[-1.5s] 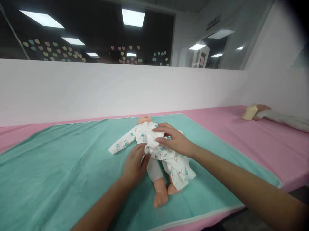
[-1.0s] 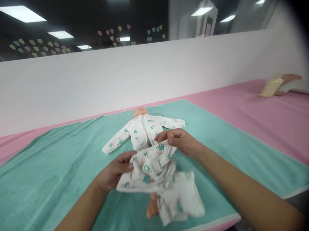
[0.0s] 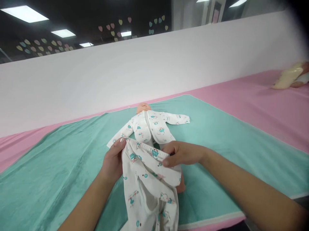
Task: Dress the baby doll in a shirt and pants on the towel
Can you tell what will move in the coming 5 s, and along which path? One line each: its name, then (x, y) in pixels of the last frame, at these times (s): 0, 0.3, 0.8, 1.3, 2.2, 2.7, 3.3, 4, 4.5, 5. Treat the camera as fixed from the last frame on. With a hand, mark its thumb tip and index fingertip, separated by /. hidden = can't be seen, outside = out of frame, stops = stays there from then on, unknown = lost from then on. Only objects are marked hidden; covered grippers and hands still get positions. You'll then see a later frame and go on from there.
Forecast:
white patterned baby pants: (151, 185) (168, 183) (151, 192) (153, 185) (156, 180) (158, 179) (163, 176) (150, 180) (154, 179) (149, 181)
left hand: (127, 140)/(129, 146) (154, 176)/(162, 169) (141, 143)/(151, 145) (140, 145)/(147, 140) (137, 141)/(153, 143) (152, 160)/(157, 152) (165, 183)/(168, 171) (145, 148)/(149, 142) (144, 178)/(158, 152) (153, 154)/(157, 144)
right hand: (164, 160)/(165, 163) (173, 122)/(164, 133) (167, 187)/(160, 182) (161, 152)/(153, 155) (159, 149)/(151, 144) (163, 137)/(154, 138) (164, 134)/(155, 135) (162, 163)/(150, 154) (161, 152)/(150, 148) (160, 164)/(150, 160)

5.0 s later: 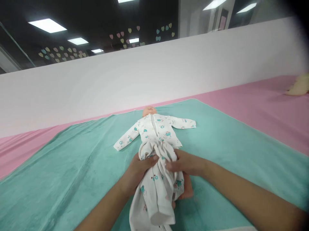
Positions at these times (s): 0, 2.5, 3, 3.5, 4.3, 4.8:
white patterned baby pants: (157, 183) (171, 178) (168, 187) (178, 189) (179, 202) (179, 199)
left hand: (161, 157)/(164, 148) (173, 185)/(172, 175) (170, 174)/(173, 158) (174, 181)/(177, 171) (175, 208)/(186, 172) (177, 212)/(185, 169)
right hand: (168, 167)/(157, 163) (175, 164)/(160, 149) (170, 179)/(159, 160) (182, 179)/(178, 175) (194, 202)/(183, 187) (192, 195)/(193, 185)

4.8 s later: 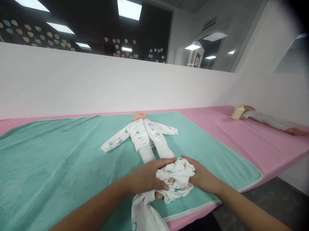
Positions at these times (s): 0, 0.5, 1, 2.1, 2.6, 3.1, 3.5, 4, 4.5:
white patterned baby pants: (171, 182) (167, 180) (160, 176) (168, 174) (156, 173) (155, 174) (157, 169) (150, 172) (159, 165)
left hand: (172, 188)/(176, 160) (167, 168)/(171, 157) (161, 158)/(162, 161) (163, 161)/(160, 163) (144, 141)/(145, 143) (142, 144)/(146, 145) (154, 161)/(151, 152) (145, 148)/(142, 146) (155, 161)/(154, 152)
right hand: (180, 178)/(181, 172) (182, 163)/(175, 152) (179, 155)/(174, 150) (175, 146)/(177, 145) (172, 150)/(171, 146) (152, 160)/(154, 155) (152, 143)/(150, 143) (151, 157)/(149, 156) (157, 146)/(154, 141)

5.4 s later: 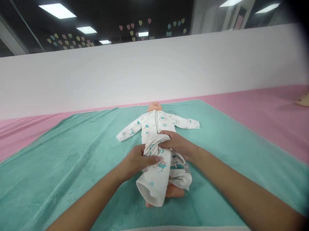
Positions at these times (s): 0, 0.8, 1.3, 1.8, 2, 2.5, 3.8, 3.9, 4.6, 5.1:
white patterned baby pants: (162, 168) (163, 169) (164, 169) (163, 171) (163, 170) (165, 165) (164, 166) (164, 167) (163, 168) (151, 179)
left hand: (160, 158)/(158, 155) (162, 156)/(162, 146) (155, 151)/(157, 140) (153, 147)/(157, 142) (154, 148)/(158, 143) (159, 155)/(157, 143) (163, 179)/(158, 151) (158, 174)/(156, 153) (157, 161)/(152, 156) (152, 195)/(147, 185)
right hand: (158, 145)/(159, 141) (162, 153)/(156, 147) (155, 152)/(151, 144) (160, 167)/(152, 155) (161, 163)/(152, 153) (158, 151)/(153, 143) (162, 153)/(160, 153) (164, 156)/(159, 155) (162, 160)/(157, 161) (156, 169)/(158, 171)

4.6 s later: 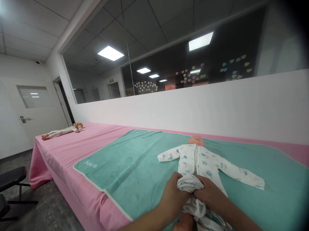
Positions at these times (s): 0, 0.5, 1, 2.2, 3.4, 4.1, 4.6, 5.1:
white patterned baby pants: (196, 200) (183, 205) (185, 229) (186, 226) (191, 223) (192, 212) stops
baby doll: (197, 169) (197, 169) (197, 169) (197, 169) (200, 178) (198, 175) (195, 169) (195, 169)
left hand: (190, 190)/(187, 184) (182, 218)/(178, 207) unknown
right hand: (196, 192)/(191, 190) (188, 199)/(191, 201) (193, 215)/(193, 210) (182, 212)/(198, 210) (186, 201)/(199, 204) (195, 212)/(194, 198) (199, 175)/(200, 179) (204, 172)/(202, 164)

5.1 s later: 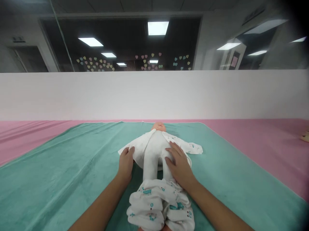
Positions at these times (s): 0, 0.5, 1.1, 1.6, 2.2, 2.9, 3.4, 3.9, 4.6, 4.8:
white patterned baby pants: (160, 204) (160, 204) (160, 204) (161, 210) (160, 209) (161, 198) (161, 189) (162, 185) stops
left hand: (133, 148)/(134, 152) (129, 154)/(131, 147) (147, 157)/(148, 157) (151, 203)/(159, 197) (151, 192)/(159, 184) (153, 164)/(150, 148) (148, 153)/(151, 151) (148, 152)/(147, 145) (143, 152)/(146, 152) (148, 156)/(148, 153)
right hand: (168, 157)/(166, 150) (183, 149)/(185, 145) (198, 152)/(196, 149) (167, 162)/(175, 169) (167, 195)/(169, 192) (164, 163)/(169, 145) (163, 152)/(167, 152) (167, 146)/(169, 141) (169, 148)/(169, 140) (171, 146)/(170, 142)

